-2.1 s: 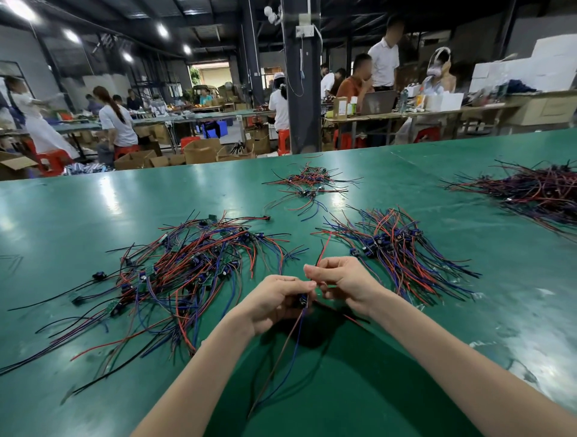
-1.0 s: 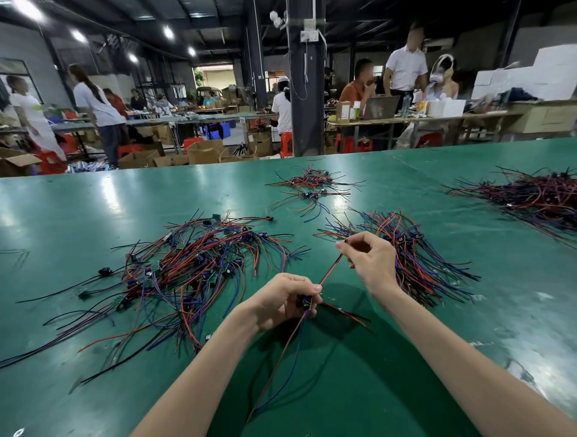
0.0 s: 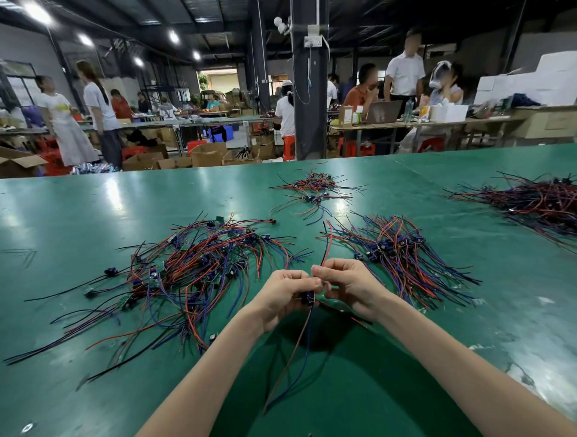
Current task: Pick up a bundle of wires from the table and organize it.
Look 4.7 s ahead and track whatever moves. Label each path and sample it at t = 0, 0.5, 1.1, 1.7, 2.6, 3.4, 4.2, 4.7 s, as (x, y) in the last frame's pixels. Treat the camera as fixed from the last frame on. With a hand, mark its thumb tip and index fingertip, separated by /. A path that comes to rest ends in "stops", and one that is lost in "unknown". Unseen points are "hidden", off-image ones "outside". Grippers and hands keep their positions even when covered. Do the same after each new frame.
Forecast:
small circuit module with red, black and blue wires: (308, 298) (312, 301) (312, 304) (313, 302) (293, 281) (302, 265) (296, 261) (266, 253)
left hand: (321, 284)/(315, 290) (325, 289)/(315, 296) (327, 292)/(317, 302) (331, 287)/(319, 300) (298, 259)/(299, 270) (313, 275)/(316, 273) (306, 269)/(311, 274) (275, 255)/(278, 257)
right hand: (312, 271)/(322, 277) (319, 262)/(330, 268) (337, 252)/(346, 261) (347, 246)/(353, 253) (297, 292)/(304, 295) (305, 285)/(295, 292) (300, 288)/(296, 299) (287, 303)/(281, 316)

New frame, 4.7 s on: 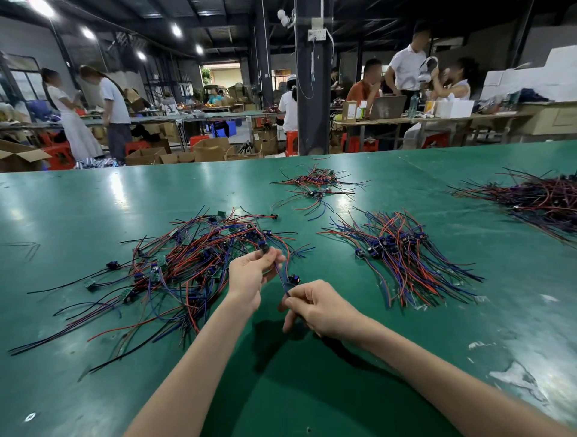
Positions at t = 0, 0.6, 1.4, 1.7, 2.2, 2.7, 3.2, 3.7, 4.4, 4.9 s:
small circuit module with red, black and blue wires: (266, 249) (259, 248) (288, 250) (290, 251) (257, 247) (261, 248) (270, 250) (270, 250) (258, 249) (260, 248)
left hand: (275, 251)/(278, 253) (270, 251)/(272, 254) (299, 256)/(304, 260) (301, 256)/(306, 260) (265, 249)/(270, 250) (271, 250)/(274, 250) (281, 255)/(286, 254) (282, 254)/(286, 254) (271, 251)/(273, 251) (271, 250)/(273, 249)
right hand: (287, 299)/(281, 311) (287, 305)/(279, 314) (294, 277)/(299, 295) (298, 277)/(298, 295) (281, 303)/(280, 317) (300, 310)/(298, 319) (295, 286)/(291, 305) (290, 294)/(291, 304) (300, 305)/(291, 313) (295, 301)/(294, 308)

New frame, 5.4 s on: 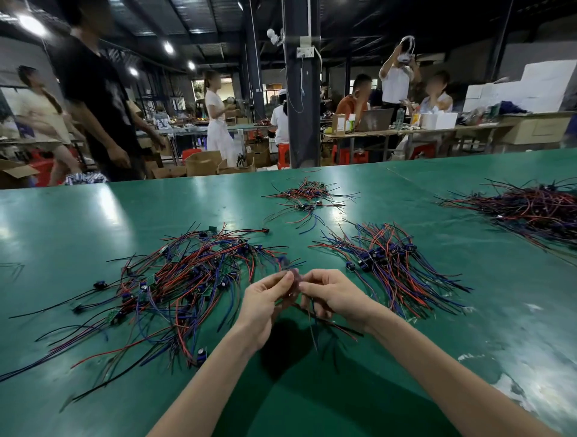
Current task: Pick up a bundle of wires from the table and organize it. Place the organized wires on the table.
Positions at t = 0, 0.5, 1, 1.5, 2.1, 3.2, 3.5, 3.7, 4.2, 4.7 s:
small circuit module with red, black and blue wires: (295, 278) (382, 267) hidden hidden hidden hidden hidden hidden hidden hidden
small circuit module with red, black and blue wires: (311, 314) (311, 314) (288, 299) (300, 291) (292, 297) (310, 307) (313, 308) (312, 311) (309, 316) (310, 317)
left hand: (294, 277)/(299, 273) (265, 293)/(284, 275) (289, 298)/(293, 293) (296, 294)/(305, 285) (292, 289)/(292, 283) (299, 280)/(293, 284) (301, 286)/(295, 291) (285, 276)/(279, 285) (251, 265)/(247, 271) (243, 263)/(243, 272)
right hand: (297, 285)/(297, 290) (387, 272)/(386, 280) (333, 269)/(334, 271) (302, 292)/(302, 295) (294, 302)/(300, 301) (298, 296)/(297, 308) (302, 300)/(303, 312) (299, 302)/(301, 314) (294, 309)/(299, 321) (295, 310)/(301, 321)

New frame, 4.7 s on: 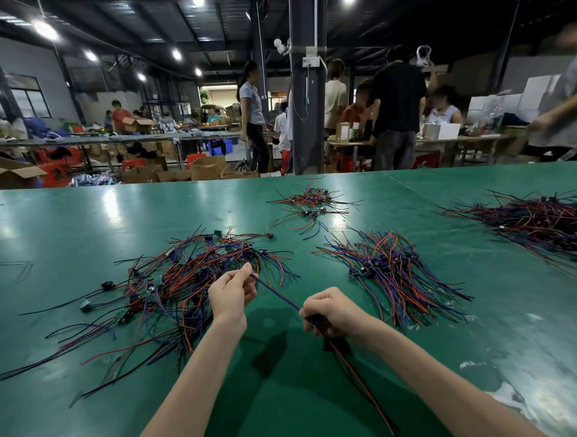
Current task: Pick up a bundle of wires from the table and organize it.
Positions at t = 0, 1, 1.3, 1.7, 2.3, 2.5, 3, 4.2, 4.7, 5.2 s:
small circuit module with red, black and blue wires: (316, 320) (310, 316) (311, 317) (309, 322) (310, 324) (312, 320) (316, 297) (270, 270) (258, 265) (288, 273)
left hand: (249, 266)/(250, 275) (305, 290)/(299, 295) (293, 278)/(282, 288) (260, 263)/(252, 275) (245, 262)/(241, 276) (244, 257)/(245, 273) (320, 309)/(317, 313) (276, 274)/(274, 278) (265, 270)/(264, 274) (296, 283)/(294, 290)
right hand: (300, 313)/(306, 324) (296, 305)/(297, 318) (298, 308)/(298, 322) (294, 314)/(297, 328) (294, 315)/(301, 329) (295, 309)/(299, 325) (307, 281)/(304, 294) (292, 312)/(292, 319) (303, 328)/(293, 335) (294, 305)/(297, 321)

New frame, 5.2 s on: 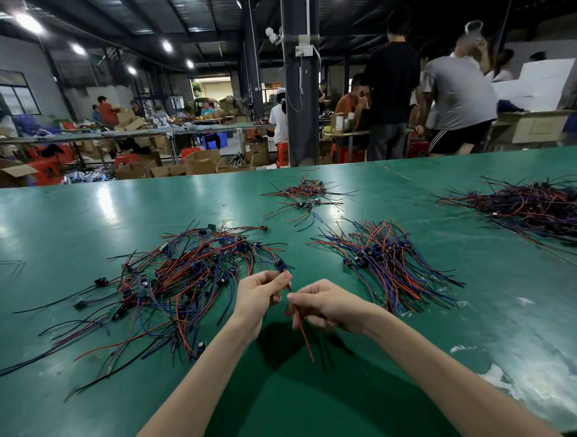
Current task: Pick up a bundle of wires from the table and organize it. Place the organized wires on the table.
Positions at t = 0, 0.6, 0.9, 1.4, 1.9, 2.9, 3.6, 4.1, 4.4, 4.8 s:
small circuit module with red, black and blue wires: (280, 266) (275, 263) (244, 257) (253, 260) (288, 268) (368, 252) hidden hidden hidden hidden
small circuit module with red, black and blue wires: hidden hidden hidden hidden hidden hidden (251, 296) (260, 290) (270, 296) (289, 275)
left hand: (289, 275)/(287, 282) (283, 272)/(282, 279) (251, 260)/(248, 265) (262, 264)/(261, 271) (295, 278)/(296, 281) (237, 289)/(243, 286) (264, 310)/(253, 311) (269, 289)/(249, 300) (269, 292)/(260, 307) (293, 281)/(297, 291)
right hand: (286, 297)/(290, 313) (290, 298)/(292, 312) (283, 308)/(288, 323) (282, 316)/(295, 337) (293, 292)/(299, 298) (370, 250)/(369, 249) (341, 267)/(336, 268) (338, 269)/(332, 270) (348, 282)/(329, 270) (340, 283)/(323, 276)

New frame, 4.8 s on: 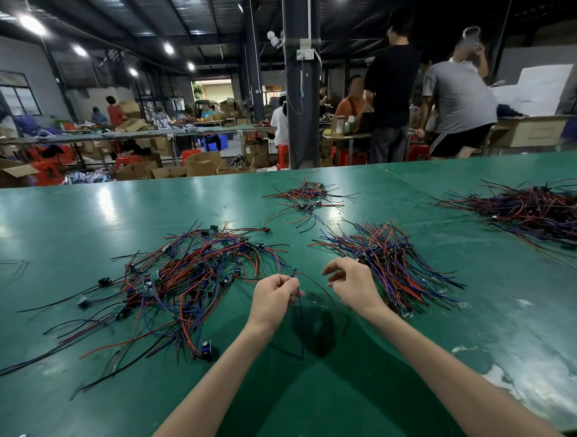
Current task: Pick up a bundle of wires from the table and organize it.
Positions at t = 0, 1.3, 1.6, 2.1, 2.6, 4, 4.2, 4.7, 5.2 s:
small circuit module with red, black and blue wires: (292, 275) (304, 278) (302, 278) (309, 287) (309, 296) (308, 305) (307, 306) (304, 307) (296, 302)
left hand: (296, 282)/(299, 291) (306, 292)/(322, 288) (307, 289)/(317, 289) (315, 296)/(327, 295) (315, 285)/(322, 297) (313, 296)/(321, 300) (312, 295)/(321, 300) (311, 295)/(316, 299) (305, 294)/(309, 302)
right hand: (342, 284)/(325, 277) (301, 289)/(309, 278) (306, 271)/(313, 272) (306, 272)/(315, 281) (303, 277)/(316, 287) (302, 277)/(322, 283) (303, 278)/(317, 284) (301, 279)/(314, 286) (302, 271)/(317, 279)

